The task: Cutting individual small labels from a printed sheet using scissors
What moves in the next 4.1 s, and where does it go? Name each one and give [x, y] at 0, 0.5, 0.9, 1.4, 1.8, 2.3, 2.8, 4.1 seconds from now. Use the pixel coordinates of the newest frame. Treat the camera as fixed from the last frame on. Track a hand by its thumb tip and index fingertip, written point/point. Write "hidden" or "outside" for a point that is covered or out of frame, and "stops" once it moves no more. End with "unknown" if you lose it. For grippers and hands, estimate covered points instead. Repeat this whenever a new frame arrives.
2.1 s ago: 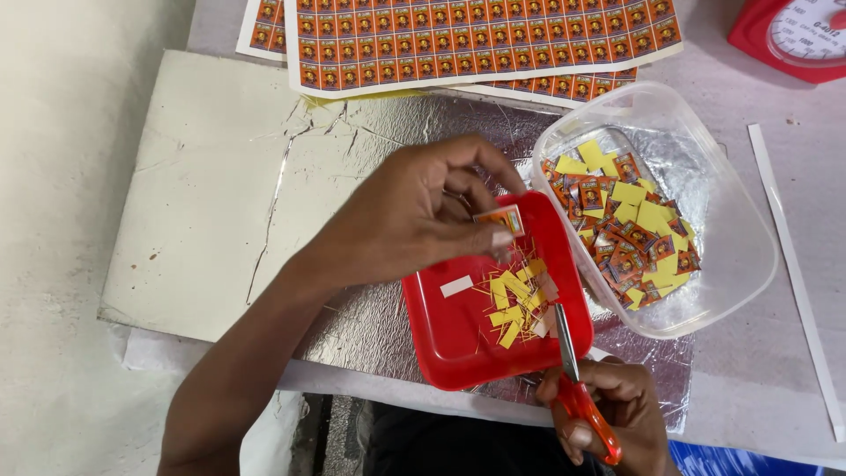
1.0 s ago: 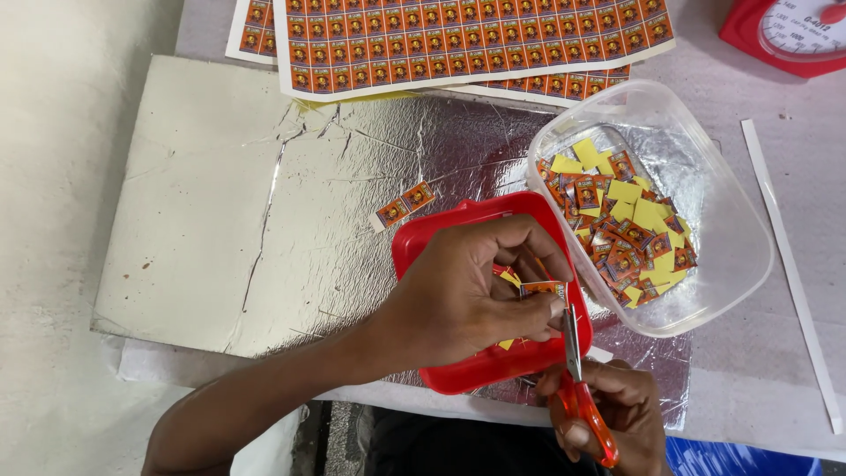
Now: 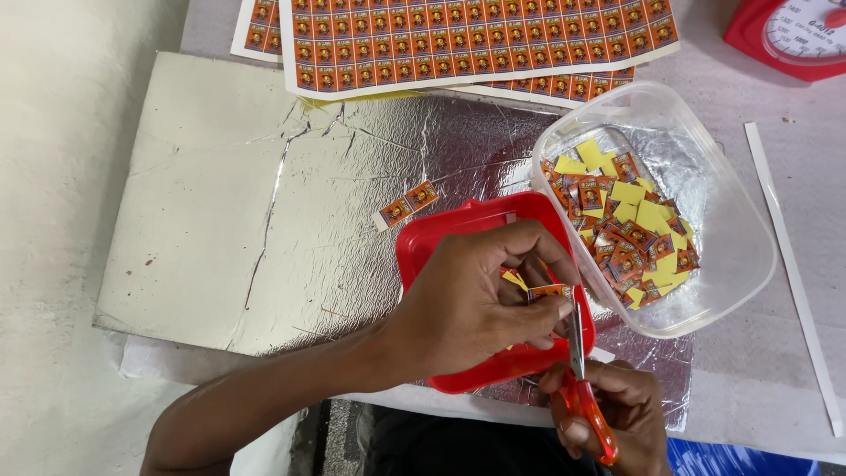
small orange label: [550, 291] [557, 288] [557, 289] [557, 290] [557, 292] [559, 298] [559, 297] [562, 309]
left hand: [572, 309]/[573, 285] [574, 308]/[577, 276] [572, 304]/[568, 273] [572, 306]/[565, 283] [576, 311]/[562, 293] [576, 318]/[565, 296] [574, 316]/[567, 296] [580, 331]/[573, 311]

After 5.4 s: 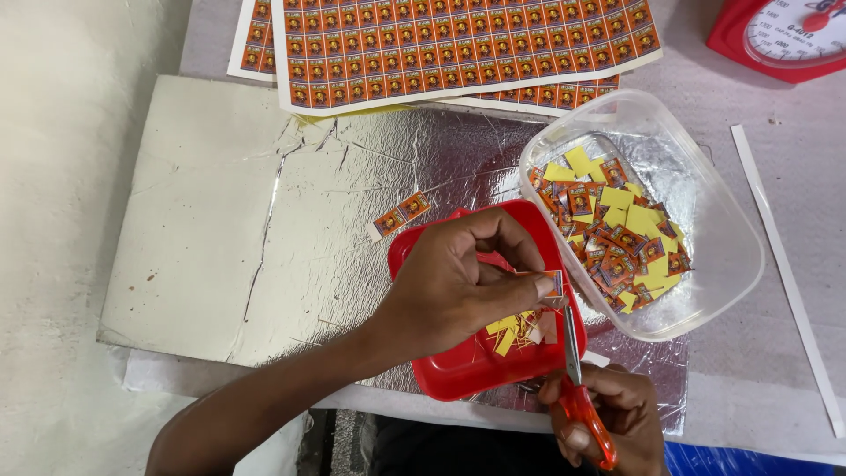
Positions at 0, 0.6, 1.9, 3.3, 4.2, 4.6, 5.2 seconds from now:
small orange label: [545, 284] [550, 299] [554, 305] [558, 315] [550, 290] [552, 299] [549, 301]
left hand: [547, 292]/[533, 272] [551, 309]/[524, 294] [558, 317]/[526, 300] [562, 329]/[531, 313] [553, 295]/[532, 273] [554, 301]/[526, 283] [557, 306]/[524, 287]

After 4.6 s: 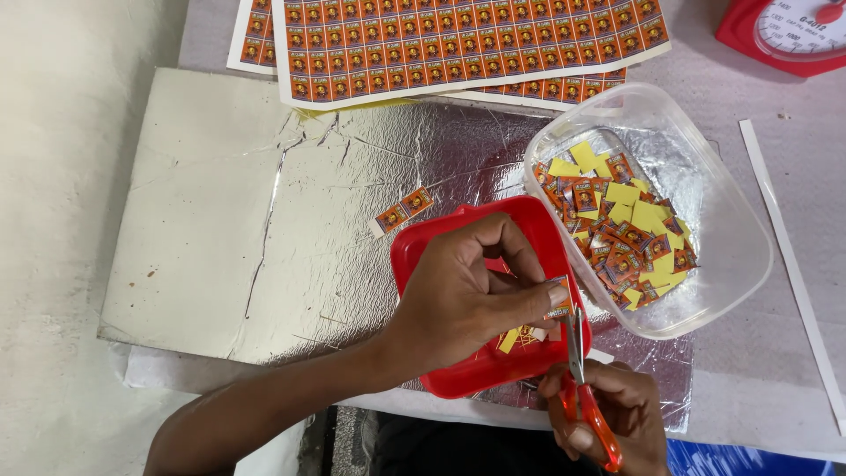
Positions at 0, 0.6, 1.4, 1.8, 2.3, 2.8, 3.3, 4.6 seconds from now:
small orange label: [558, 297] [555, 299] [558, 301] [563, 313] [563, 314] [567, 326] [550, 284] [554, 290]
left hand: [560, 299]/[531, 281] [563, 304]/[529, 285] [562, 307]/[531, 285] [568, 318]/[541, 297] [569, 318]/[545, 298] [573, 331]/[554, 309] [552, 283]/[578, 244] [559, 299]/[550, 270]

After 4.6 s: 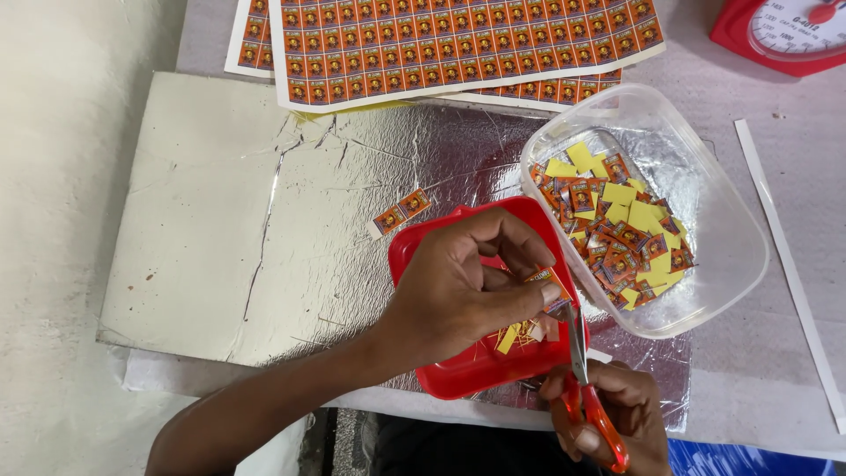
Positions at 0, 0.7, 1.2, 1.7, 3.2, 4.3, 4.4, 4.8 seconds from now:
red-handled scissors: [584, 391] [576, 391] [576, 391] [576, 391] [579, 390] [569, 391] [576, 389] [568, 397]
small orange label: [550, 290] [549, 302] [549, 302] [552, 303] [561, 326] [548, 302] [542, 294] [549, 298]
left hand: [555, 298]/[546, 270] [560, 309]/[551, 286] [561, 311]/[552, 288] [563, 313]/[547, 288] [572, 333]/[557, 311] [552, 300]/[541, 279] [545, 293]/[533, 270] [557, 301]/[546, 277]
right hand: [578, 431]/[543, 395] [570, 432]/[539, 396] [567, 429]/[541, 397] [562, 425]/[542, 397] [564, 424]/[543, 393] [562, 431]/[538, 402] [570, 429]/[545, 399] [566, 443]/[538, 408]

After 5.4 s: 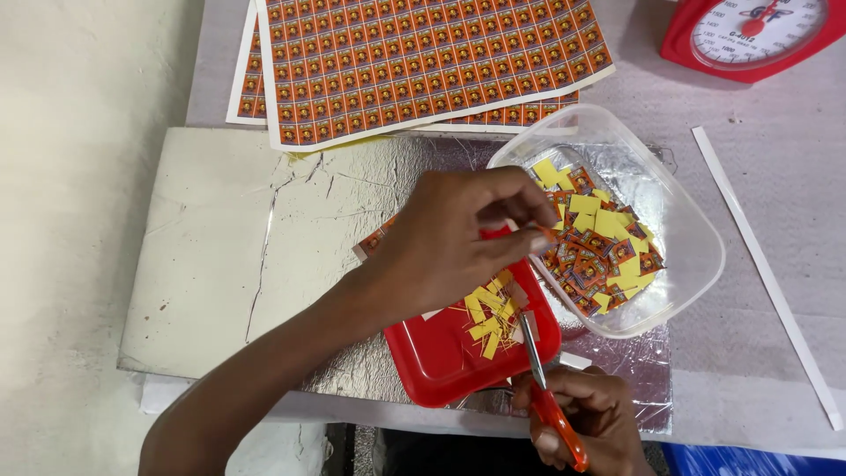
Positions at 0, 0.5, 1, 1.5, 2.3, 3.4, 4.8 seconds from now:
orange label strip with white tab: [373, 241] [373, 241] [373, 238] [379, 220] [483, 202] [502, 290] [502, 305]
left hand: [544, 248]/[549, 230] [410, 176]/[414, 168] [358, 258]/[365, 224] [360, 224]/[361, 229] [456, 220]/[455, 214] [484, 310]/[513, 288] [487, 328]/[516, 301]
right hand: [536, 438]/[515, 408] [540, 435]/[518, 406] [533, 428]/[512, 395] [532, 423]/[510, 393] [532, 427]/[512, 393] [529, 432]/[508, 403] [511, 428]/[506, 408]

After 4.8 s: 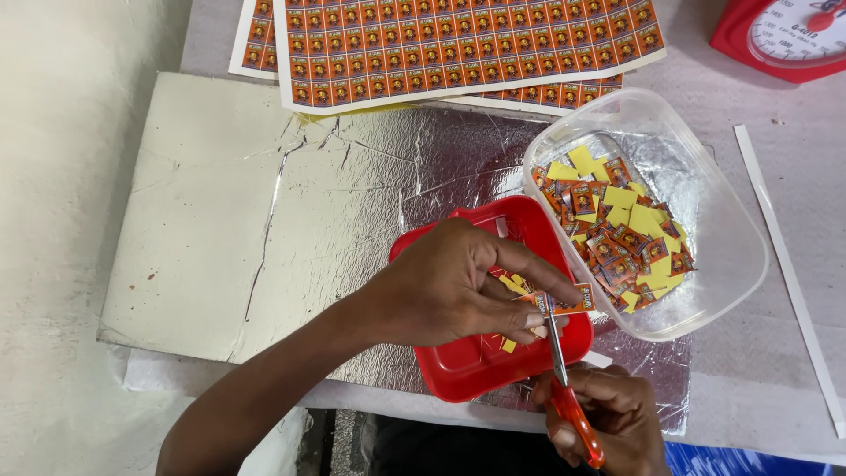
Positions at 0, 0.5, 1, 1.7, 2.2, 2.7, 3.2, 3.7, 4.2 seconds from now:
red-handled scissors: [564, 393] [567, 392] [568, 393] [568, 394] [568, 394] [569, 393] [582, 394] stops
orange label strip with white tab: [555, 301] [559, 306] [560, 308] [556, 318] [556, 321] [547, 316] [421, 203] stops
small orange label: hidden hidden hidden hidden hidden hidden [446, 173] [449, 155] [527, 246]
left hand: [541, 327]/[575, 299] [546, 330]/[579, 304] [546, 329]/[579, 305] [547, 342]/[585, 315] [548, 344]/[587, 320] [550, 336]/[590, 305] [435, 192]/[457, 166] [446, 164]/[456, 152] [526, 261]/[544, 222]
right hand: [548, 430]/[534, 406] [556, 431]/[538, 405] [556, 431]/[538, 407] [561, 438]/[536, 406] [558, 435]/[535, 408] [559, 432]/[538, 407] [579, 436]/[548, 399] [578, 434]/[547, 399] [574, 430]/[545, 397]

